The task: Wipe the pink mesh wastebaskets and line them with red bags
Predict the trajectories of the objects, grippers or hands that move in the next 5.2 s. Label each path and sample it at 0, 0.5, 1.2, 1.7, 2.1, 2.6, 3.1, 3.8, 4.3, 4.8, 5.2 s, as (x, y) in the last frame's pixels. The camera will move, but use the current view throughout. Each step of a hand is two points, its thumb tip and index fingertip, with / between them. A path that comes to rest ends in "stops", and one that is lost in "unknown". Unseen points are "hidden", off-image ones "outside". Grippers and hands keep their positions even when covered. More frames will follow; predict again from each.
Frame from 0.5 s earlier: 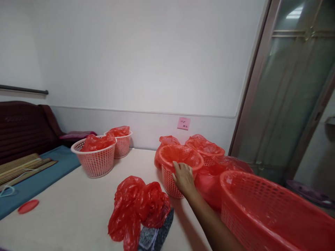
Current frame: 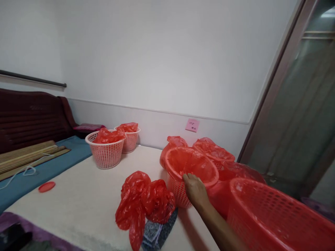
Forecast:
crumpled red plastic bags: (142, 202) (142, 202) (142, 202) (142, 202) (138, 201) (126, 197) (128, 196) stops
salmon mesh wastebasket with red liner: (189, 174) (192, 183) (187, 181) (193, 184) stops
gray cleaning cloth: (159, 231) (159, 231) (158, 233) (165, 239) (166, 231) (166, 231) (166, 227) (166, 229) (166, 226) (175, 243) (180, 242)
right hand: (187, 180)/(185, 182) (186, 189)/(185, 193) (180, 186)/(179, 189) (188, 186)/(187, 189) (188, 186)/(187, 190) (188, 188)/(186, 190) (188, 187)/(186, 190) (188, 225)/(184, 221) (169, 230)/(170, 225) unknown

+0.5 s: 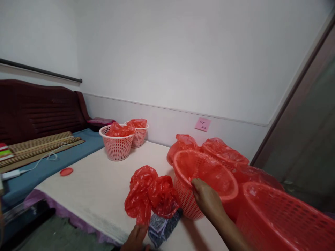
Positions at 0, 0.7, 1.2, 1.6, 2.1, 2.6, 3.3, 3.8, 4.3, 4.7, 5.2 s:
crumpled red plastic bags: (150, 194) (150, 194) (150, 194) (146, 193) (134, 187) (137, 188) stops
gray cleaning cloth: (164, 225) (164, 224) (172, 231) (173, 223) (173, 223) (173, 220) (175, 221) (173, 219) (182, 236) (188, 236) (187, 229)
left hand: (144, 244)/(148, 228) (155, 233)/(153, 218) (174, 247)/(172, 237) (172, 217)/(179, 203) (151, 208)/(153, 203) outside/(172, 227) (160, 216)/(159, 222) (163, 215)/(162, 214) (166, 222)/(164, 223) (174, 223)/(177, 224) (199, 244)/(200, 244)
right hand: (196, 186)/(194, 190) (190, 183)/(188, 185) (198, 184)/(196, 187) (197, 184)/(196, 187) (197, 186)/(195, 187) (197, 185)/(195, 187) (196, 221)/(191, 217) (176, 223)/(176, 219) unknown

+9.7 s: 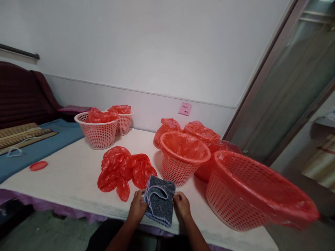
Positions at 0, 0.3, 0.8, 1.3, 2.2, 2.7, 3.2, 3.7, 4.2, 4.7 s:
gray cleaning cloth: (160, 201) (161, 201) (160, 196) (160, 198) (167, 199) (173, 200) (171, 201) (162, 196) (160, 195) (159, 198)
left hand: (149, 197)/(148, 192) (149, 200)/(149, 197) (158, 208)/(165, 206) (146, 187)/(148, 178) (133, 184)/(134, 174) (140, 186)/(140, 183) (167, 193)/(169, 192) (168, 191)/(167, 189) (157, 187)/(156, 185) (155, 190)/(153, 188)

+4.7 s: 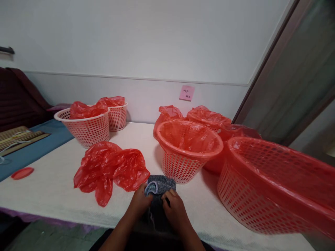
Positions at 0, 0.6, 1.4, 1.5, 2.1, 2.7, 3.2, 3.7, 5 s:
salmon mesh wastebasket with red liner: (187, 150) (187, 150) (187, 150) (187, 150) (187, 150) (187, 150) (185, 150) (188, 150) (180, 148)
left hand: (154, 191)/(152, 188) (165, 195)/(165, 195) (150, 193)/(145, 179) (149, 193)/(143, 181) (147, 189)/(144, 177) (157, 180)/(156, 170) (167, 155)/(171, 147) (175, 158)/(178, 151) (169, 165)/(171, 157)
right hand: (165, 201)/(162, 203) (182, 186)/(178, 181) (176, 200)/(170, 186) (176, 199)/(171, 187) (175, 195)/(171, 188) (176, 195)/(170, 190) (177, 196)/(171, 191) (175, 195)/(171, 191) (201, 163)/(197, 169)

